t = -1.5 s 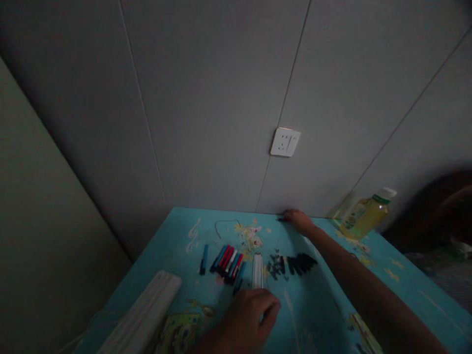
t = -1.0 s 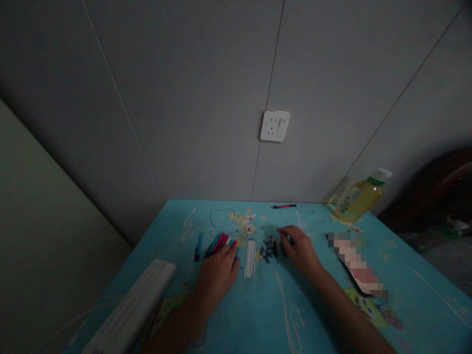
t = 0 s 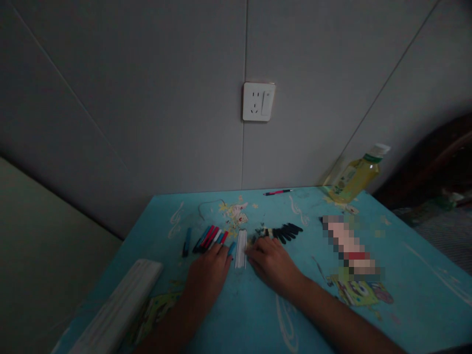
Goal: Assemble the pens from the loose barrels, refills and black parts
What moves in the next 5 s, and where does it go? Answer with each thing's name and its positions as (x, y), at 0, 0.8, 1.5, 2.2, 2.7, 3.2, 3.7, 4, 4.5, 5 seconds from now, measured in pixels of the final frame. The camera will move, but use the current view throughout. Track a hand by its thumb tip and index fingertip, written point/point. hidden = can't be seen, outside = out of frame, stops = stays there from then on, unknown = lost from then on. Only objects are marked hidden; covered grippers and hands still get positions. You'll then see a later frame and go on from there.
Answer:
blue pen barrel with black grip: (231, 252) (231, 252) hidden hidden hidden hidden (240, 269) (233, 275) (241, 280) hidden
white pen refill: hidden (244, 296) (251, 271) (256, 252) (277, 232) (264, 262) (254, 275) stops
right hand: (251, 259)/(247, 254) (246, 292)/(247, 289) (258, 262)/(253, 261) (261, 254)/(259, 254) (277, 236)/(273, 233) (262, 257)/(261, 255) (254, 269)/(255, 270) (255, 266)/(257, 267) stops

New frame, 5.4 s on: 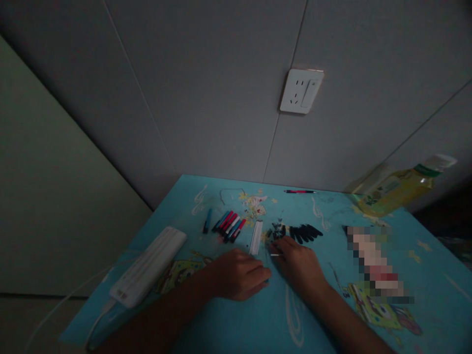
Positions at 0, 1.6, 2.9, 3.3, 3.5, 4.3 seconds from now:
white pen refill: (275, 255) (271, 216) (240, 193) (275, 246) (280, 254) (278, 264)
right hand: (275, 249)/(275, 250) (268, 215)/(266, 213) (239, 196)/(241, 196) (269, 244)/(263, 242) (273, 253)/(266, 249) (277, 255)/(269, 235)

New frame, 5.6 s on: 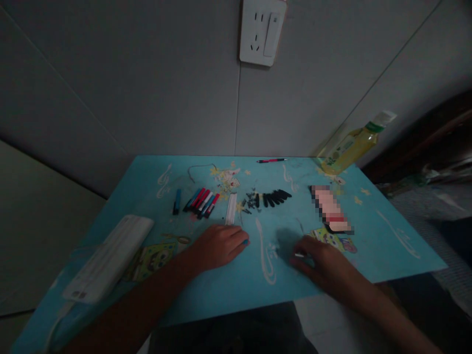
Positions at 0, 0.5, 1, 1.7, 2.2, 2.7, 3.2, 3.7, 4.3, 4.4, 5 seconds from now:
blue pen barrel with black grip: (244, 242) (243, 232) (230, 215) (234, 219) (220, 220) (231, 218) hidden hidden hidden hidden hidden
white pen refill: (299, 256) (280, 251) (248, 226) (256, 233) (258, 221) (239, 216) (244, 207) (239, 217) (240, 220) (240, 220) hidden
left hand: (244, 243)/(244, 242) (245, 238)/(249, 230) (235, 217)/(240, 215) (239, 223)/(245, 222) (220, 211)/(229, 214) (236, 221)/(235, 217) (225, 212)/(227, 210) (233, 221)/(233, 221) (234, 224)/(236, 221) (233, 224)/(235, 221) (228, 214)/(225, 221)
right hand: (295, 258)/(293, 255) (278, 248)/(274, 248) (247, 220)/(235, 214) (250, 226)/(239, 222) (250, 223)/(245, 207) (247, 220)/(237, 216) (252, 213)/(246, 208) (248, 221)/(242, 217) (249, 221)/(246, 221) (249, 220)/(247, 220) (267, 204)/(269, 206)

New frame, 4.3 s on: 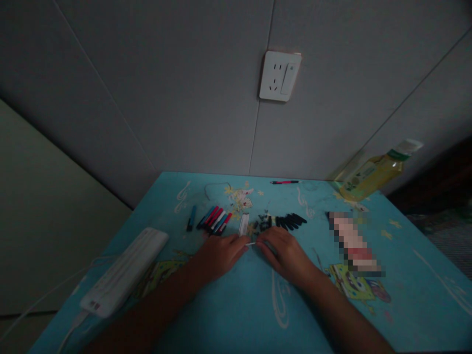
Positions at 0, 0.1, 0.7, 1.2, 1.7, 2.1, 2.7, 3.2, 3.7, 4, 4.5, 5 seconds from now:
white pen refill: (251, 244) (251, 244) hidden hidden hidden hidden hidden (249, 238) (247, 235) (245, 232) (243, 229) (246, 233)
left hand: (245, 248)/(246, 244) (244, 247)/(246, 245) (240, 237)/(236, 243) (240, 237)/(239, 240) (242, 240)/(241, 244) (241, 239)/(237, 247) (243, 241)/(241, 245) (243, 243)/(243, 245) (241, 241)/(248, 232) (237, 234)/(241, 230) (237, 236)/(237, 239) (241, 239)/(241, 240)
right hand: (260, 247)/(257, 246) (261, 246)/(259, 246) (280, 228)/(282, 231) (281, 225)/(283, 227) (281, 226)/(284, 229) (267, 235)/(266, 234) (264, 234)/(263, 235) (261, 237)/(259, 236) (255, 249)/(254, 244) (242, 289)/(247, 277) (256, 241)/(258, 243) (282, 226)/(284, 226)

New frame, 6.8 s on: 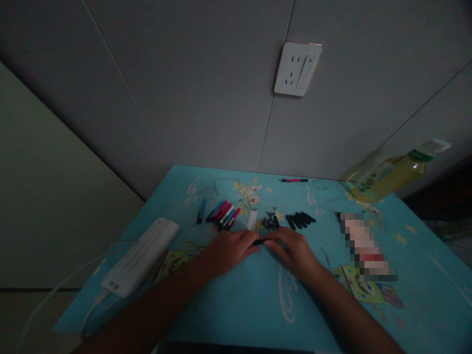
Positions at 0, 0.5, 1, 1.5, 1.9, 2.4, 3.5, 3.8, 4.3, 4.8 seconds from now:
blue pen barrel with black grip: (255, 243) (256, 243) (253, 245) (254, 245) (255, 243) (249, 224) (265, 227) (268, 236) (249, 219) (244, 233)
black pen upper barrel: (268, 241) (268, 243) (262, 244) (263, 244) (263, 243) (263, 240) (287, 222) (288, 226) (273, 227) (253, 251)
left hand: (257, 250)/(257, 240) (257, 248)/(256, 244) (257, 250)/(255, 244) (258, 251)/(252, 248) (256, 249)/(249, 247) (240, 213)/(236, 208) (256, 233)/(255, 228) (262, 248)/(262, 243) (237, 215)/(237, 211) (237, 219)/(237, 214)
right hand: (266, 244)/(265, 243) (264, 248)/(265, 248) (265, 246)/(270, 252) (267, 243)/(270, 249) (266, 246)/(265, 247) (265, 247)/(267, 252) (292, 226)/(287, 222) (293, 228)/(289, 222) (278, 235)/(275, 234) (254, 258)/(260, 264)

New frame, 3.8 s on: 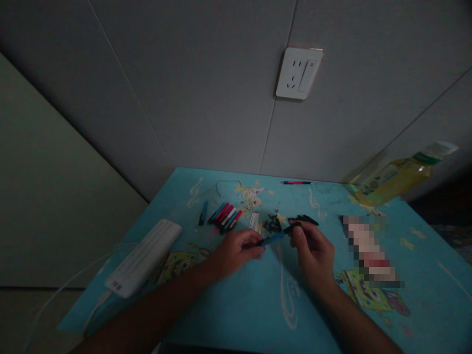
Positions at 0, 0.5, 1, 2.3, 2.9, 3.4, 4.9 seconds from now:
blue pen barrel with black grip: (270, 239) (251, 221) (246, 235) (241, 227) (243, 217) stops
black pen upper barrel: (291, 229) (275, 230) (255, 254) (255, 248) (261, 225) (262, 222) (266, 223)
left hand: (264, 250)/(264, 246) (239, 217)/(239, 213) (240, 221)/(239, 216) (233, 213)/(230, 209) (228, 209)/(230, 207) (230, 209)/(229, 206) (232, 212)/(230, 209)
right hand: (295, 231)/(291, 225) (280, 238)/(278, 237) (256, 261)/(262, 267) (260, 257)/(257, 259) (279, 234)/(278, 229) (285, 237)/(281, 239) (282, 227)/(278, 223)

